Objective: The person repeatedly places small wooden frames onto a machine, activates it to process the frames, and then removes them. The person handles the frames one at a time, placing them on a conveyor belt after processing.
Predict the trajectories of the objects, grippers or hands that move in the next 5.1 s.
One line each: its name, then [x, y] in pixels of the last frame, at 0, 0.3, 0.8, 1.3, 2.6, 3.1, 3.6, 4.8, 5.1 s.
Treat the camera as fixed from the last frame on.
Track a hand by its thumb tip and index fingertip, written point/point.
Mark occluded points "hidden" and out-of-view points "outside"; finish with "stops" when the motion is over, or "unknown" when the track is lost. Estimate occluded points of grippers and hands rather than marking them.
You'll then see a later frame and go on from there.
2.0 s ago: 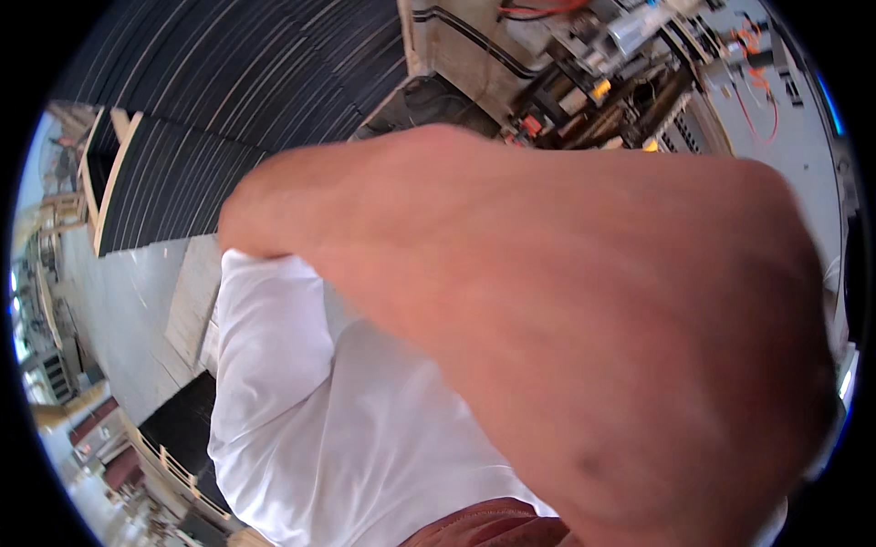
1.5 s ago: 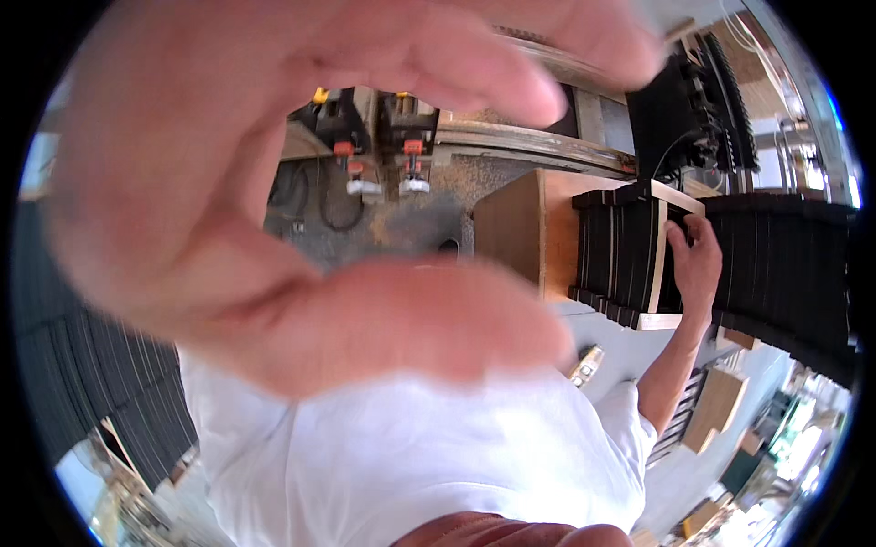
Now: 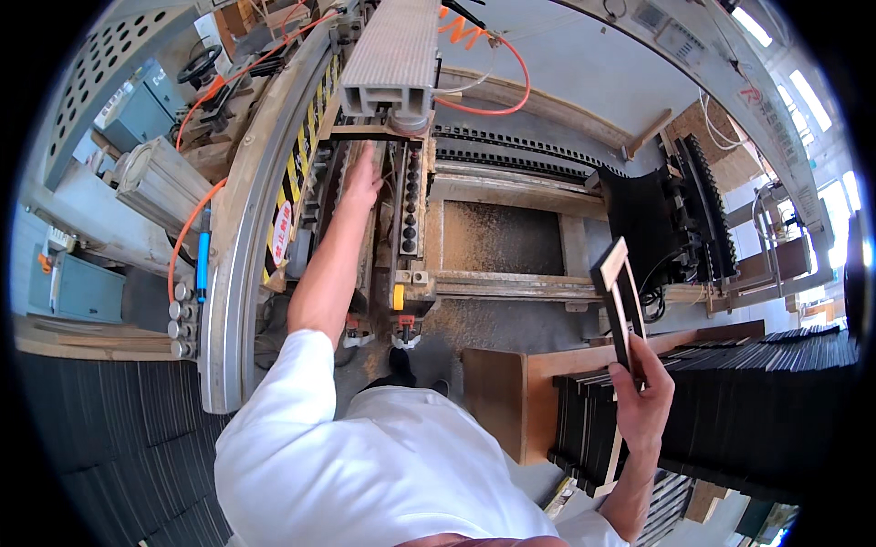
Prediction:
small black-edged wooden frame: [372, 123] [373, 116] [381, 172] [365, 205] [327, 398] [329, 387] [293, 409] hidden hidden
small black-edged wooden frame: [623, 312] [577, 267] [411, 178] [375, 174] [374, 109] [366, 107] [406, 88] [371, 112] [371, 112]
left hand: [371, 141]/[370, 151] [374, 127]/[381, 133] [377, 198]/[380, 194] [365, 223]/[365, 214] [323, 419]/[325, 412] [332, 406]/[330, 400] [308, 441]/[300, 432] unknown
right hand: [618, 370]/[631, 342] [582, 330]/[590, 299] [427, 211]/[420, 190] [387, 203]/[375, 184] [370, 125]/[359, 119] [367, 126]/[363, 125] [374, 119]/[373, 107] [339, 311]/[331, 287] [430, 355]/[423, 325]

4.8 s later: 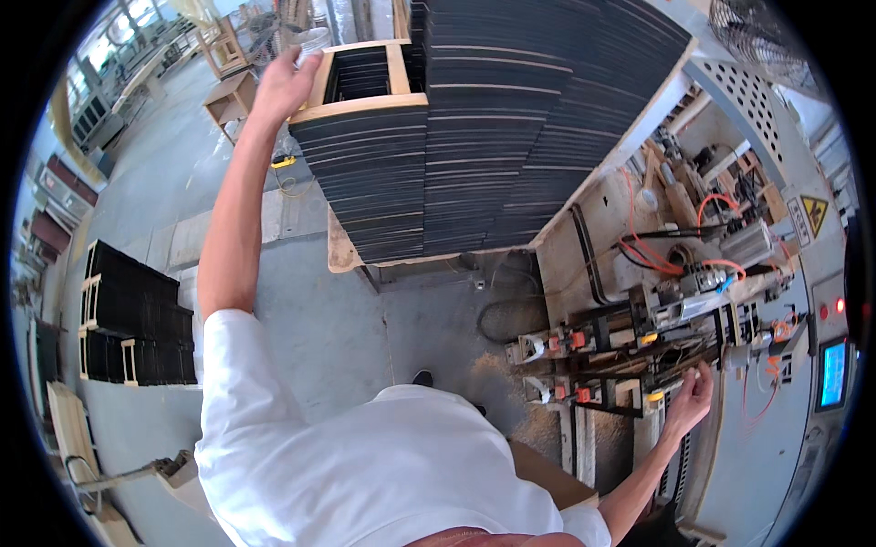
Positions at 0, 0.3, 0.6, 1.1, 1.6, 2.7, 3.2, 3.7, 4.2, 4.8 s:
small black-edged wooden frame: [730, 328] [730, 328] [730, 328] [730, 328] [730, 328] [706, 342] [669, 370] [613, 366] [594, 363] [593, 368]
small black-edged wooden frame: hidden outside outside outside outside [706, 361] [709, 343] [724, 335] [725, 326] [726, 325]
left hand: [319, 54]/[312, 55] [484, 249]/[493, 246] [529, 381]/[532, 375] [622, 393]/[623, 390] [705, 337]/[696, 337] [682, 359]/[685, 356] [642, 366]/[643, 362] [576, 365]/[578, 362] [568, 362]/[563, 360] [569, 366]/[563, 363]
right hand: [693, 374]/[702, 365] [676, 435]/[688, 424] outside outside outside [690, 369]/[699, 358] [696, 351]/[703, 340] [710, 338]/[714, 332] [718, 329]/[720, 324] [715, 322]/[718, 318]

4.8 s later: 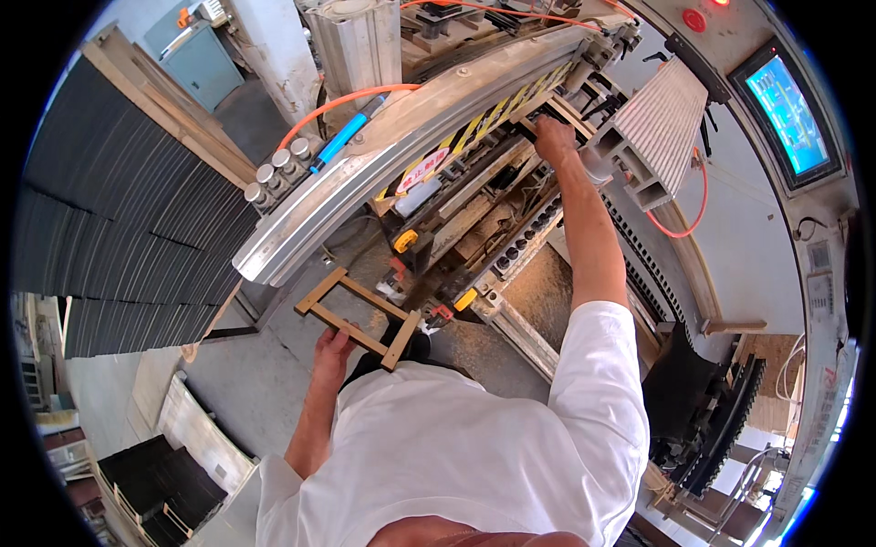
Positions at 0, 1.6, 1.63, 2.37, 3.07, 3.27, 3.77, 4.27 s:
small black-edged wooden frame: [359, 317] [66, 280] [65, 280] [52, 299] [52, 299] hidden hidden hidden
small black-edged wooden frame: [558, 123] [551, 134] [551, 134] [551, 134] [551, 134] [551, 134] [549, 134] [513, 188]
small black-edged wooden frame: hidden hidden hidden outside outside outside [580, 436] [542, 213]
left hand: [342, 329]/[347, 324] [55, 293]/[64, 287] [54, 293]/[63, 286] [139, 347]/[132, 346] [434, 252]/[441, 250] [507, 174]/[506, 182] [539, 138]/[537, 146] [502, 215]/[507, 211]
right hand: [537, 131]/[538, 124] [353, 319]/[356, 303] [354, 323]/[356, 307] [503, 432]/[517, 417] outside/[522, 546] outside [538, 471]/[557, 460] [533, 253]/[535, 234]

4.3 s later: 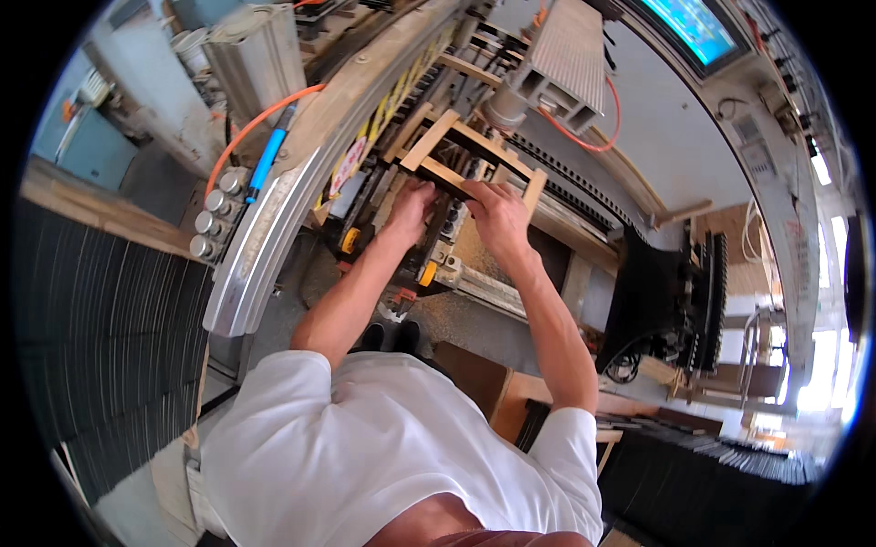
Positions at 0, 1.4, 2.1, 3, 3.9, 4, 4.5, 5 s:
small black-edged wooden frame: [435, 153] [319, 335] [317, 334] [316, 333] [317, 334] [318, 336] [335, 333] [331, 355]
small black-edged wooden frame: [474, 167] [447, 103] [456, 85] [453, 80] [453, 85] [455, 86] [478, 88] [446, 94]
left hand: [432, 182]/[436, 177] [299, 358]/[302, 347] [292, 352]/[294, 345] [304, 350]/[306, 347] [310, 353]/[310, 349] [310, 351]/[310, 348] [317, 347]/[316, 344] [323, 366]/[322, 366]
right hand: [476, 207]/[472, 189] [442, 129]/[440, 117] [436, 103]/[439, 88] [427, 95]/[427, 82] [449, 100]/[444, 95] [445, 99]/[440, 94] [423, 98]/[420, 90] [434, 101]/[431, 89]

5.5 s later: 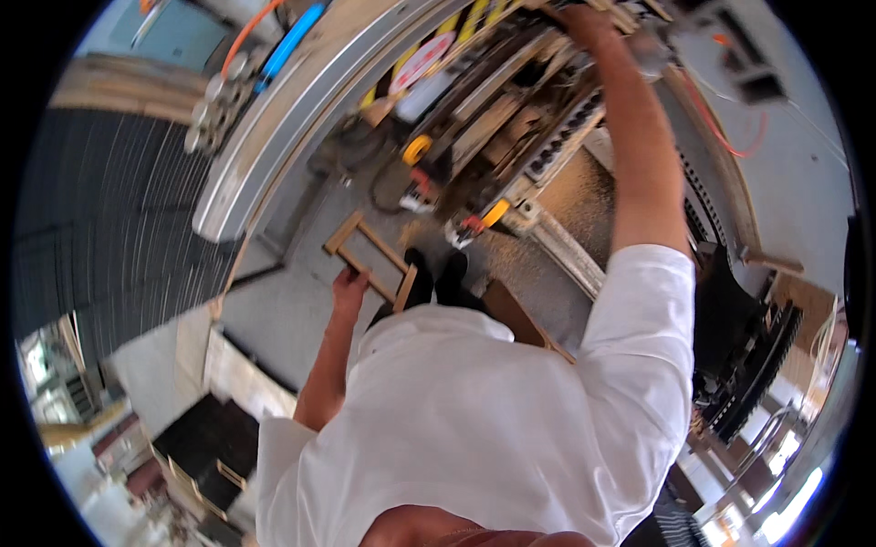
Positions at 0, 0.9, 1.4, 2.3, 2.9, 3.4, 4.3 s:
small black-edged wooden frame: [370, 260] [339, 281] [253, 327] [79, 322] [75, 296] [67, 354] [66, 379]
small black-edged wooden frame: [589, 16] [570, 8] [567, 16] [576, 11] stops
left hand: [365, 276]/[365, 273] [340, 286]/[340, 287] [244, 348]/[239, 333] [67, 328]/[74, 324] [62, 304]/[69, 304] [92, 339]/[71, 321] [383, 242]/[392, 228]
right hand: [563, 25]/[552, 10] [572, 41]/[566, 17] [545, 6]/outside [360, 313]/[356, 298] [376, 319]/[379, 304] [383, 323]/[384, 317] [558, 464]/[577, 467]

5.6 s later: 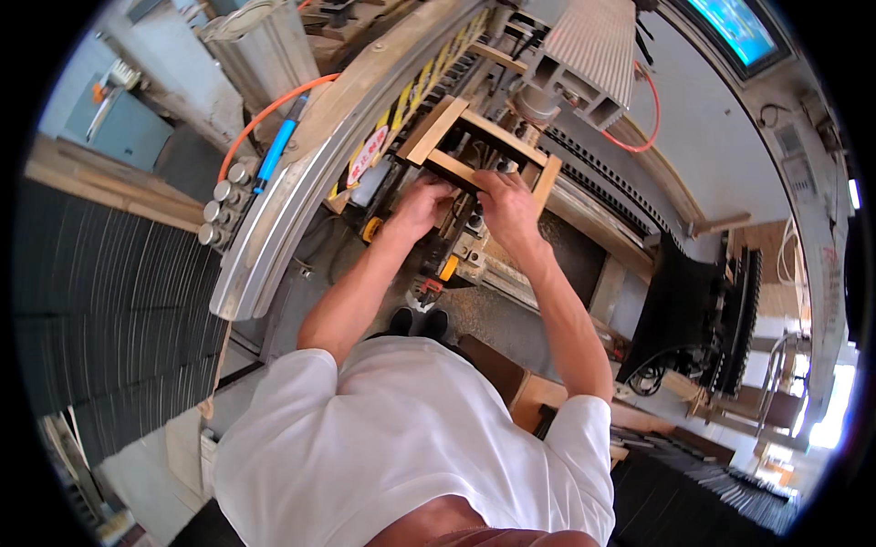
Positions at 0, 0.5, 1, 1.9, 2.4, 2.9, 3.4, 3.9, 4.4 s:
small black-edged wooden frame: [452, 148] [438, 212] [349, 316] [352, 315] [331, 322] [248, 366] [81, 455] [70, 335] [63, 368]
small black-edged wooden frame: [485, 153] [478, 136] [486, 94] [489, 77] [484, 77] [500, 76] [468, 107] stops
left hand: [454, 190]/[460, 177] [419, 223]/[423, 212] [331, 348]/[332, 332] [338, 331]/[341, 324] [329, 338]/[326, 330] [241, 403]/[232, 387] unknown
right hand: [486, 199]/[483, 185] [481, 164]/[479, 155] [488, 120]/[488, 110] [485, 96]/[483, 92] [491, 94]/[488, 90] [491, 89]/[491, 84] [422, 118]/[426, 107] [390, 289]/[392, 278] [526, 384]/[535, 374]

